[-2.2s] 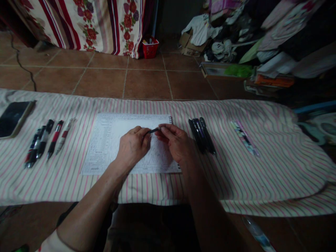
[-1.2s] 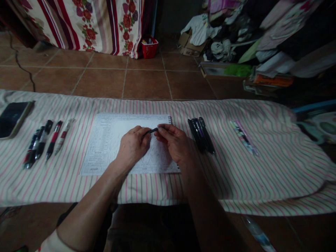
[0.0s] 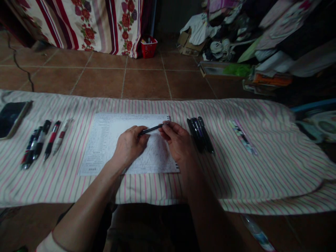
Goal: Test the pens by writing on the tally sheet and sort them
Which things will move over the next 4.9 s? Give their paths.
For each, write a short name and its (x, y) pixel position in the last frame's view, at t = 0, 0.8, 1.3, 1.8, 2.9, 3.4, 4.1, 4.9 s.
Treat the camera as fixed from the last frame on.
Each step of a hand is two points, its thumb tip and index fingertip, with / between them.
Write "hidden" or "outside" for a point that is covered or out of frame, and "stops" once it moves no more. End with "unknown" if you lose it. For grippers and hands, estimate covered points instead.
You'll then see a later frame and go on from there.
right hand: (162, 125)/(164, 123) (164, 124)/(166, 122) (168, 121)/(167, 118) (167, 121)/(168, 121) (169, 121)/(168, 118) stops

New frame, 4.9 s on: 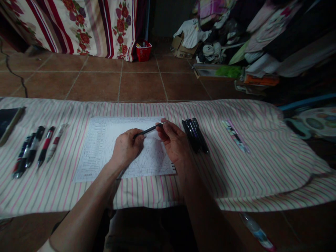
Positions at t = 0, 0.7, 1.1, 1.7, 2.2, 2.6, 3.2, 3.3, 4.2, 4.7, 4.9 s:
slim dark purple pen: (148, 130) (148, 131) (148, 131) (149, 131) (149, 131) (149, 131) (149, 131) (149, 131) (148, 129) (149, 131) (169, 122)
left hand: (141, 136)/(143, 134) (142, 136)/(144, 134) (142, 136)/(144, 135) (142, 137)/(144, 135) (142, 136)/(144, 135) (142, 137)/(144, 135) (142, 136)/(145, 135) (142, 137)/(145, 135) (141, 136)/(142, 134) (149, 140)/(150, 140) (146, 138)/(151, 136)
right hand: (163, 123)/(163, 121) (164, 123)/(164, 123) (162, 124)/(163, 122) (162, 124)/(163, 122) (163, 123)/(163, 122) (163, 123)/(163, 122) (164, 123)/(163, 122) (164, 123)/(163, 122) (164, 123)/(165, 118) (151, 130)/(146, 123) (158, 118)/(157, 116)

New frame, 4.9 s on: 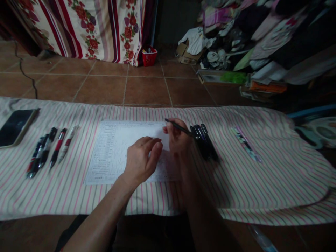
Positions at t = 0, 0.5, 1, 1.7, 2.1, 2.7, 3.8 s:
slim dark purple pen: (180, 128) (173, 125) (167, 126) (150, 127) stops
left hand: (158, 144)/(162, 142) (152, 147)/(154, 138) (152, 147)/(154, 140) (146, 146)/(145, 136) stops
right hand: (169, 124)/(168, 121) (159, 120)/(160, 122) (153, 122)/(153, 123) (141, 125)/(140, 124) stops

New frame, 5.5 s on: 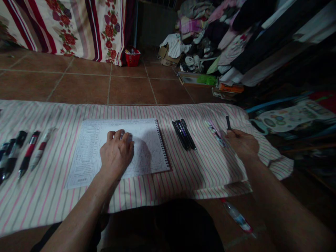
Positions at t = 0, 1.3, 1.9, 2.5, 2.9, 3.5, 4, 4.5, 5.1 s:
slim dark purple pen: (229, 128) (219, 134) stops
red pen with black grip: (29, 153) (29, 153) (29, 153) (29, 153) (29, 153) (29, 153) (29, 153) (32, 141) (58, 124)
left hand: (132, 141)/(131, 138) (131, 142)/(131, 137) (130, 141)/(130, 138) (120, 138)/(121, 138) (90, 137)/(93, 135) (42, 142)/(46, 137) (15, 146)/(23, 145) (31, 144)/(33, 145) (56, 130)/(59, 125)
right hand: (228, 133)/(227, 133) (220, 134)/(219, 137) (220, 122)/(220, 120) (139, 129)/(137, 126) (119, 144)/(114, 141) stops

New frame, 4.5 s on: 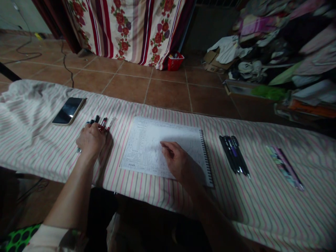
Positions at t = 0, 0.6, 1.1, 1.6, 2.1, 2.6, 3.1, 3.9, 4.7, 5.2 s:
red pen with black grip: (103, 125) (122, 117) (162, 131) (168, 130) (173, 135) (175, 136) (176, 137) (182, 144) (183, 144) (181, 142)
left hand: (104, 127)/(103, 129) (122, 121)/(123, 118) (165, 130)/(165, 130) (175, 132)/(171, 130) (181, 136)/(180, 134) (185, 137)/(183, 136) (186, 138)/(183, 136) (182, 147)/(182, 142) (184, 148)/(184, 144) (179, 145)/(177, 144)
right hand: (165, 148)/(159, 144) (166, 148)/(160, 143) (170, 143)/(166, 141) (184, 140)/(183, 136) (194, 137)/(191, 138) (197, 139)/(193, 138) (197, 138)/(195, 138) (194, 142)/(191, 143) (195, 142)/(193, 148) (198, 140)/(190, 140)

